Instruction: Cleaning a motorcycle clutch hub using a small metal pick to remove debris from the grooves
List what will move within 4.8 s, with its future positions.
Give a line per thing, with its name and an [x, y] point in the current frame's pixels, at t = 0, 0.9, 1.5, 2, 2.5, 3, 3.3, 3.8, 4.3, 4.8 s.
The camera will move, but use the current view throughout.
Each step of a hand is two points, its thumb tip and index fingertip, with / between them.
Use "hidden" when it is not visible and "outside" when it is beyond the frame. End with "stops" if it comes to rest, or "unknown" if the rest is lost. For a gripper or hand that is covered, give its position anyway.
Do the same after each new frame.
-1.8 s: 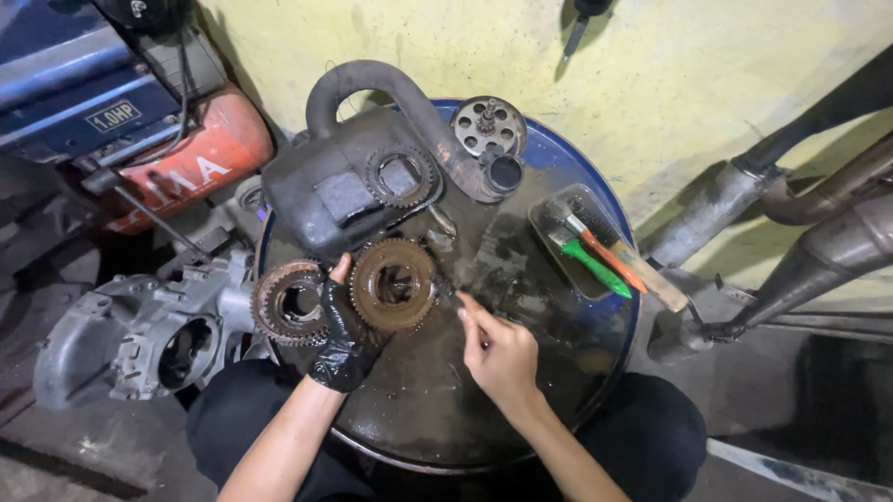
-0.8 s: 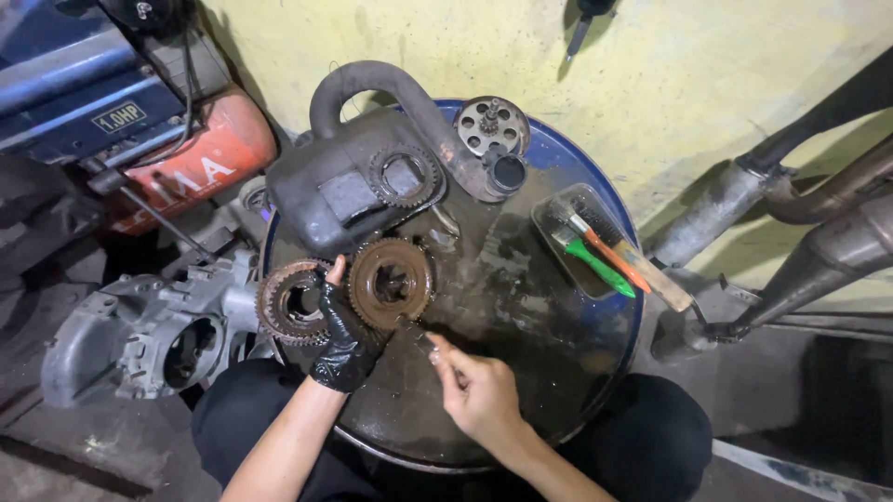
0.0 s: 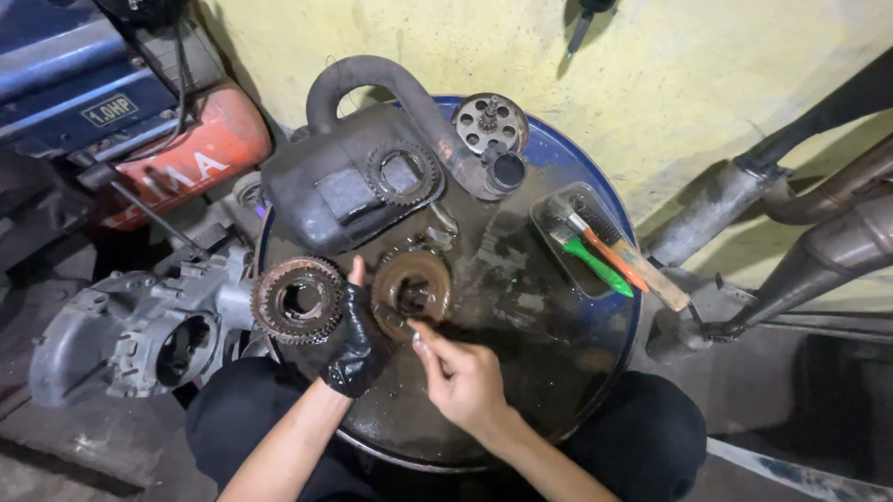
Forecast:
rusty brown gear: [412, 294] [394, 280] [409, 288] [399, 283] [404, 284] [397, 281] [398, 283] [420, 298] [400, 285] [423, 306]
small black-handled wire brush: [407, 325] [422, 326] [428, 286] [451, 296] [413, 330] [431, 320] [446, 312] [459, 284] [424, 330] [435, 297]
left hand: [357, 258]/[412, 252] [330, 248]/[387, 236] [349, 251]/[402, 247] [337, 241]/[391, 237] [336, 245]/[393, 235] [324, 242]/[402, 235] [324, 245]/[394, 233] [361, 253]/[424, 255] [329, 250]/[381, 236] [367, 257]/[419, 256]
right hand: [427, 346]/[418, 321] [442, 344]/[435, 321] [442, 307]/[429, 288] [463, 313]/[455, 296] [435, 344]/[423, 322] [450, 335]/[440, 315] [466, 326]/[457, 307] [470, 302]/[460, 295] [442, 347]/[434, 331] [450, 318]/[439, 303]

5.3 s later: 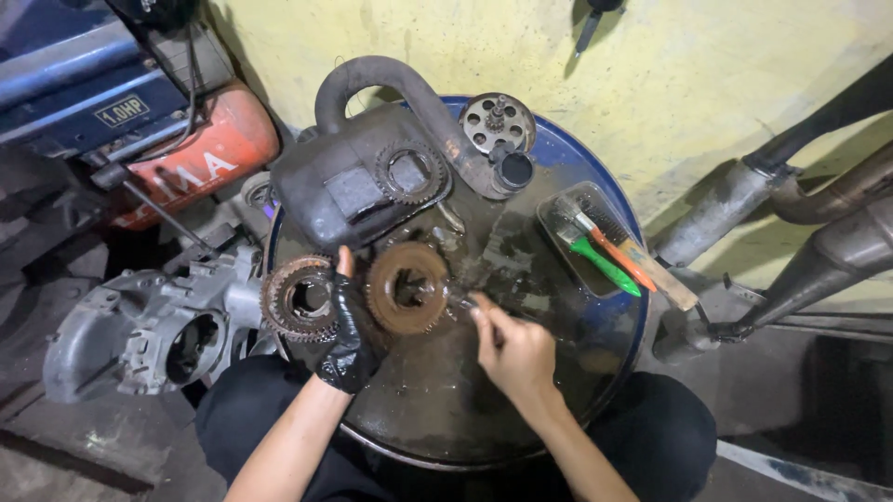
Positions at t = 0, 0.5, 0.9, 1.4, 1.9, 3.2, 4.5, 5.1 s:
rusty brown gear: [409, 287] [416, 291] [413, 289] [423, 293] [412, 275] [422, 292] [426, 296] [407, 273]
small black-handled wire brush: [467, 301] [422, 325] [472, 296] [421, 312] [475, 288] [437, 331] [443, 270] [447, 303]
left hand: [347, 247]/[401, 239] [359, 253]/[414, 245] [347, 244]/[406, 242] [361, 247]/[423, 250] [335, 234]/[393, 222] [347, 241]/[412, 237] [362, 240]/[433, 253] [328, 249]/[396, 233]
right hand: [479, 315]/[475, 296] [439, 342]/[430, 319] [483, 311]/[477, 301] [438, 326]/[429, 311] [486, 305]/[482, 294] [459, 334]/[444, 325] [459, 276]/[448, 266] [464, 322]/[453, 312]

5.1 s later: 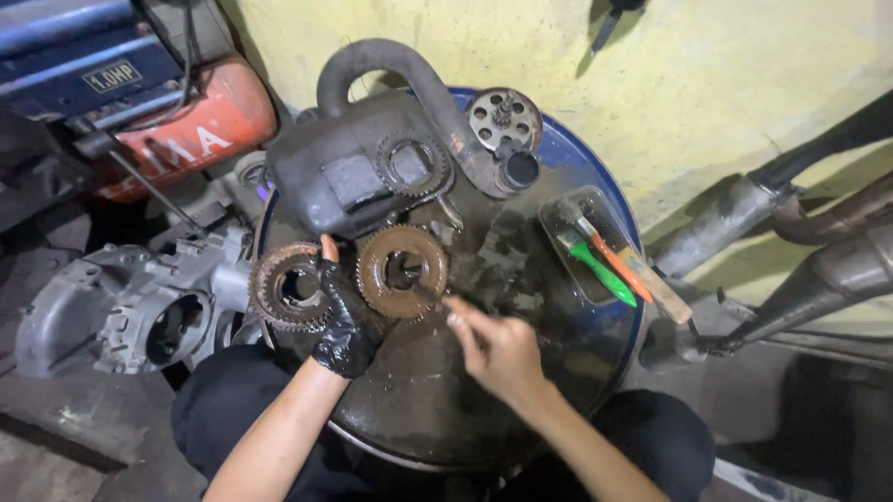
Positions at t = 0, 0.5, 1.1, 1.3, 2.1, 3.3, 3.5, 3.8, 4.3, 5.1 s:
rusty brown gear: [402, 271] [420, 292] [398, 275] [405, 281] [404, 284] [394, 274] [398, 277] [392, 271] [397, 275] [396, 282]
small black-handled wire brush: [441, 304] [430, 270] [411, 326] [393, 312] [449, 270] [429, 315] [450, 289] [439, 290] [445, 285] [418, 319]
left hand: [322, 241]/[392, 230] [355, 246]/[420, 249] [322, 244]/[393, 229] [326, 242]/[400, 242] [329, 242]/[398, 235] [316, 240]/[378, 224] [321, 240]/[386, 228] [320, 241]/[375, 228] [319, 242]/[376, 229] [326, 246]/[381, 234]
right hand: [457, 325]/[447, 314] [443, 286]/[437, 266] [430, 340]/[420, 316] [407, 324]/[398, 305] [460, 283]/[452, 268] [448, 328]/[437, 308] [464, 301]/[458, 286] [457, 312]/[445, 293] [463, 307]/[455, 295] [434, 332]/[425, 316]

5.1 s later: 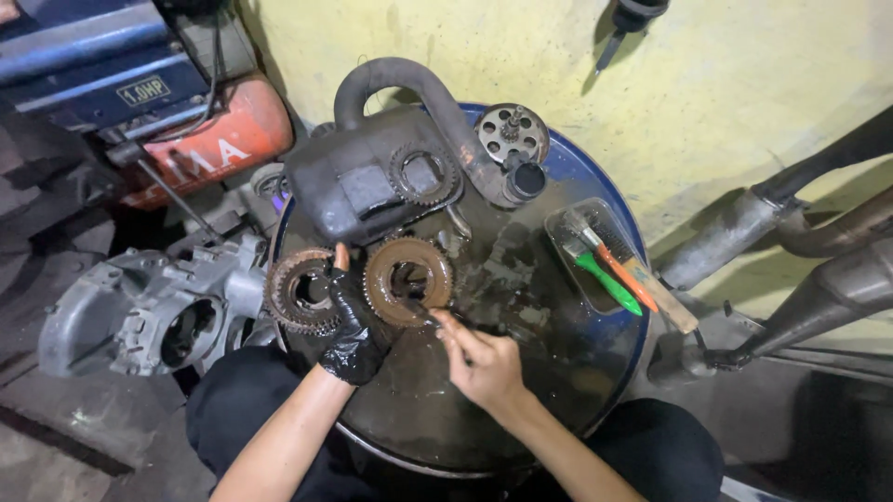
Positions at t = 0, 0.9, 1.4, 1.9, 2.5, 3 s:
rusty brown gear: [407, 282] [403, 276] [439, 308] [411, 279] [422, 290] [426, 293]
small black-handled wire brush: [428, 318] [450, 292] [434, 301] [432, 319] [464, 279] [418, 302]
left hand: [341, 245]/[393, 235] [330, 242]/[379, 230] [377, 246]/[435, 257] [333, 245]/[401, 237] [352, 240]/[428, 246] [362, 243]/[421, 244]
right hand: [443, 331]/[435, 315] [465, 311]/[458, 299] [446, 316]/[436, 300] [449, 331]/[441, 318] [478, 296]/[472, 282] [438, 322]/[425, 306]

